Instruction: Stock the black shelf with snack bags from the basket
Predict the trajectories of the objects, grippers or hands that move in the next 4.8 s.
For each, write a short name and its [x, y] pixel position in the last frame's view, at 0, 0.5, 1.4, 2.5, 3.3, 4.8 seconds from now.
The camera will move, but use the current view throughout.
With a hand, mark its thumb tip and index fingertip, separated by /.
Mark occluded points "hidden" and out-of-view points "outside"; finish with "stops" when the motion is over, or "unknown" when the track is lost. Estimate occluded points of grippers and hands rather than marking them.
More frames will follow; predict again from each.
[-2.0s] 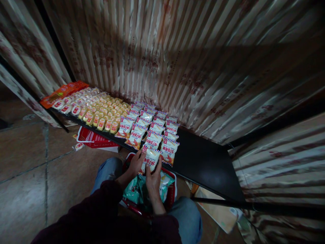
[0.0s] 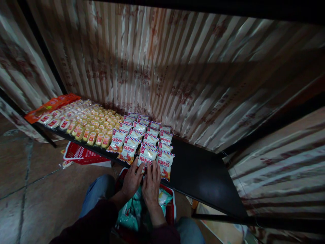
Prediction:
white snack bag with striped edges: [146, 157] [147, 159] [148, 158] [150, 151] [148, 152] [146, 155]
left hand: [140, 173]/[144, 163] [140, 172]/[144, 163] [144, 168]/[146, 158] [150, 164]/[153, 155] [150, 163]/[153, 156] [131, 161]/[131, 150]
right hand: [147, 175]/[149, 163] [159, 164]/[162, 154] [159, 163]/[162, 155] [159, 164]/[162, 155] [158, 165]/[163, 156] [158, 169]/[166, 160]

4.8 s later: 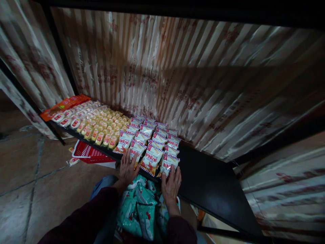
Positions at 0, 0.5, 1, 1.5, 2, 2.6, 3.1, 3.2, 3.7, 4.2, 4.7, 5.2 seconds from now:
left hand: [137, 164]/[137, 153] [138, 157]/[136, 147] [142, 159]/[142, 150] [141, 160]/[141, 150] [138, 162]/[137, 152] [139, 158]/[136, 148] [139, 159]/[137, 149] [140, 159]/[137, 149] [139, 161]/[138, 150] [136, 191]/[142, 182] [134, 203]/[134, 187] [135, 194]/[135, 181]
right hand: [164, 174]/[173, 165] [164, 174]/[172, 165] [163, 172]/[171, 163] [163, 173]/[172, 165] [163, 176]/[173, 168] [159, 173]/[167, 164] [149, 167]/[152, 158] [149, 168]/[152, 158] [150, 172]/[151, 162] [146, 202]/[145, 190] [153, 212]/[159, 201] [163, 210]/[171, 205]

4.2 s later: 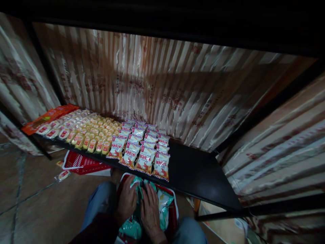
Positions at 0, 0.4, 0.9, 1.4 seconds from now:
left hand: [133, 190]/[138, 181] [132, 204]/[131, 189] [133, 196]/[132, 183] [131, 206]/[132, 192]
right hand: [144, 200]/[142, 188] [151, 209]/[156, 198] [161, 204]/[168, 200] [161, 210]/[160, 210]

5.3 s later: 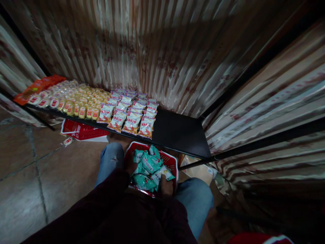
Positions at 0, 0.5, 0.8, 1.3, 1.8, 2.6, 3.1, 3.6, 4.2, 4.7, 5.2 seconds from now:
teal and white snack bag: hidden hidden hidden hidden [152, 164] [154, 160] [152, 157] [146, 159] [151, 166] [149, 165] [152, 161]
left hand: [136, 163]/[134, 153] [138, 158]/[138, 154] [139, 166]/[141, 161] [143, 186]/[146, 177] [143, 183]/[145, 177] [140, 166]/[144, 164] [151, 158]/[147, 154] [143, 154]/[145, 155] [145, 162]/[146, 161] [145, 164]/[144, 164] [146, 168]/[146, 165]
right hand: [164, 174]/[163, 177] [159, 171]/[168, 165] [161, 170]/[172, 164] [154, 169]/[155, 161] [151, 171]/[151, 167] [156, 167]/[159, 164] [145, 177]/[146, 165] [152, 169]/[156, 164] [161, 166]/[161, 166] stops

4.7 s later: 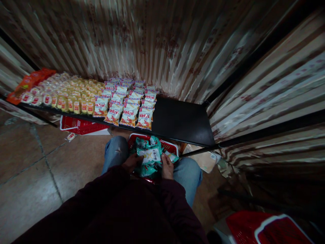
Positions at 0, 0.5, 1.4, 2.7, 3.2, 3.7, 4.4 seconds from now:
teal and white snack bag: [150, 156] [153, 152] [154, 153] [156, 148] [153, 148] stops
left hand: [146, 156]/[145, 155] [147, 160]/[147, 156] [149, 154]/[148, 153] [152, 151]/[151, 147] [153, 151]/[154, 148] [151, 151]/[152, 146] [151, 149]/[150, 146]
right hand: [162, 155]/[162, 155] [163, 155]/[162, 156] [161, 155]/[159, 153] [159, 156]/[162, 148] [154, 159]/[155, 148] [156, 159]/[156, 151] [157, 158]/[157, 150]

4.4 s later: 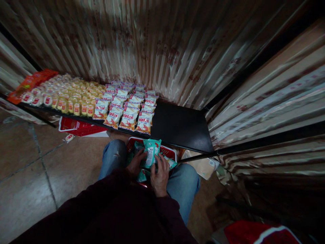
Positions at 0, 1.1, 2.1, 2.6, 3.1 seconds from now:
teal and white snack bag: [151, 153] [157, 153] [166, 144] [168, 132] [169, 122]
left hand: [149, 154]/[149, 151] [153, 152]/[155, 148] [157, 153]/[162, 145] [161, 139]/[164, 132] [165, 130]/[165, 123]
right hand: [155, 164]/[155, 156] [151, 161]/[160, 151] [170, 148]/[170, 146] [173, 137]/[173, 136] [172, 128]/[173, 126]

